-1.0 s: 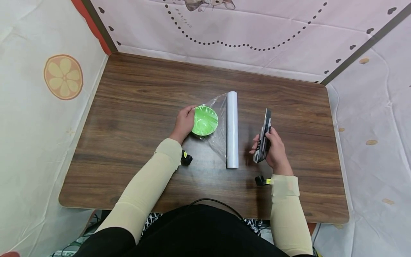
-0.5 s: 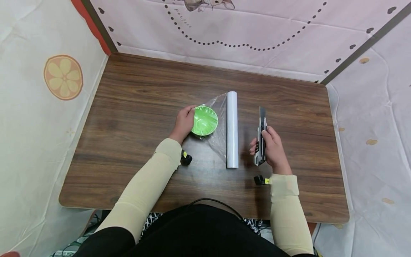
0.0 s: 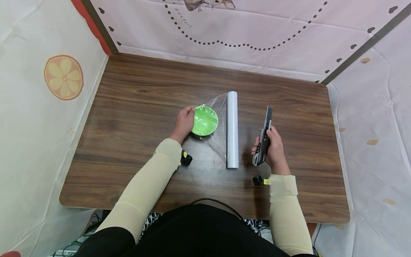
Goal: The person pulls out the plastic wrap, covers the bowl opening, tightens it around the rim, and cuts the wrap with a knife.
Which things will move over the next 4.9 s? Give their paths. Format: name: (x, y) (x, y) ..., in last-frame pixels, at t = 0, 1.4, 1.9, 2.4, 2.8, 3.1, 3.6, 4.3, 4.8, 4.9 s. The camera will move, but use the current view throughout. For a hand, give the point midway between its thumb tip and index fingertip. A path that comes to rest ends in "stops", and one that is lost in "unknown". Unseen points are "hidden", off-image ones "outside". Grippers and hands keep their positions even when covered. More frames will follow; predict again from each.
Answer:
black and silver utility knife: (263, 137) (261, 132) (257, 130) (253, 126) (251, 123) (248, 120) (243, 117) (239, 115) (234, 110) (234, 110)
left hand: (188, 108) (188, 109) (188, 109) (191, 104) (195, 99) (203, 96) (210, 94) (215, 98) stops
right hand: (255, 130) (250, 123) (245, 121) (243, 116) (239, 114) (237, 111) (231, 109) (228, 108) (224, 107) (223, 106)

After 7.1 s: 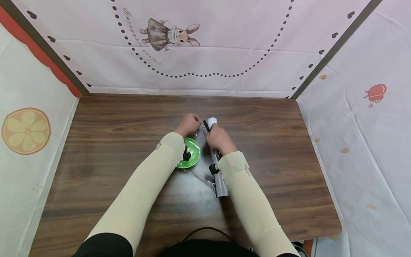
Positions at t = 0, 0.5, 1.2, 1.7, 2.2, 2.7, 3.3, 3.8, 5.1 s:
right hand: (203, 132) (200, 133) (200, 132) (202, 128) (200, 132) (201, 134) (202, 136) (202, 136) (205, 141)

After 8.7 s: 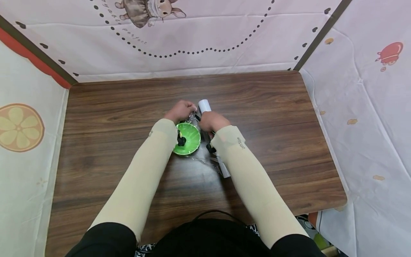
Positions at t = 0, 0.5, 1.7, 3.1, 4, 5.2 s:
black and silver utility knife: (199, 119) (201, 121) (205, 131) (212, 147) (218, 157) (225, 175)
right hand: (197, 126) (200, 128) (203, 135) (210, 151) (215, 161) (222, 178)

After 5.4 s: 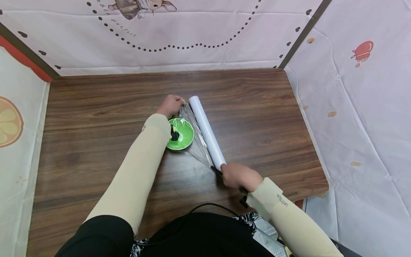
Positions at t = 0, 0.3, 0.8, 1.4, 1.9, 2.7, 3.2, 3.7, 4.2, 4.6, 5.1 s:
black and silver utility knife: (221, 173) (226, 180) (232, 183) (231, 175) (213, 169) hidden hidden (192, 146) (215, 143) (227, 143) (226, 141)
green bowl: (180, 134) (180, 134) (180, 134) (180, 134) (180, 134) (180, 134) (176, 136) (175, 137) stops
left hand: (177, 104) (177, 103) (179, 104) (176, 102) (171, 112) (170, 121) (166, 124) (163, 125) stops
right hand: (216, 176) (221, 183) (223, 182) (216, 165) (210, 151) (215, 127) (224, 117) (226, 120) (224, 124) (230, 122) (226, 125)

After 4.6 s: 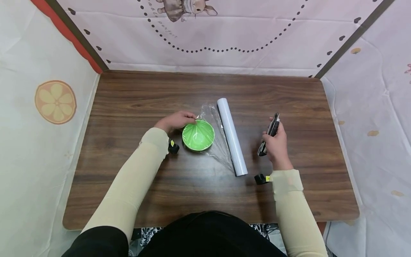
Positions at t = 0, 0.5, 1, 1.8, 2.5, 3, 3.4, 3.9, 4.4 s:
white roll of plastic wrap: (232, 137) (232, 137) (232, 137) (232, 137) (232, 137) (232, 137) (231, 135) (238, 133) (243, 130)
right hand: (257, 126) (253, 129) (254, 128) (257, 137) (260, 133) (239, 128) (220, 132) (229, 131) (234, 129)

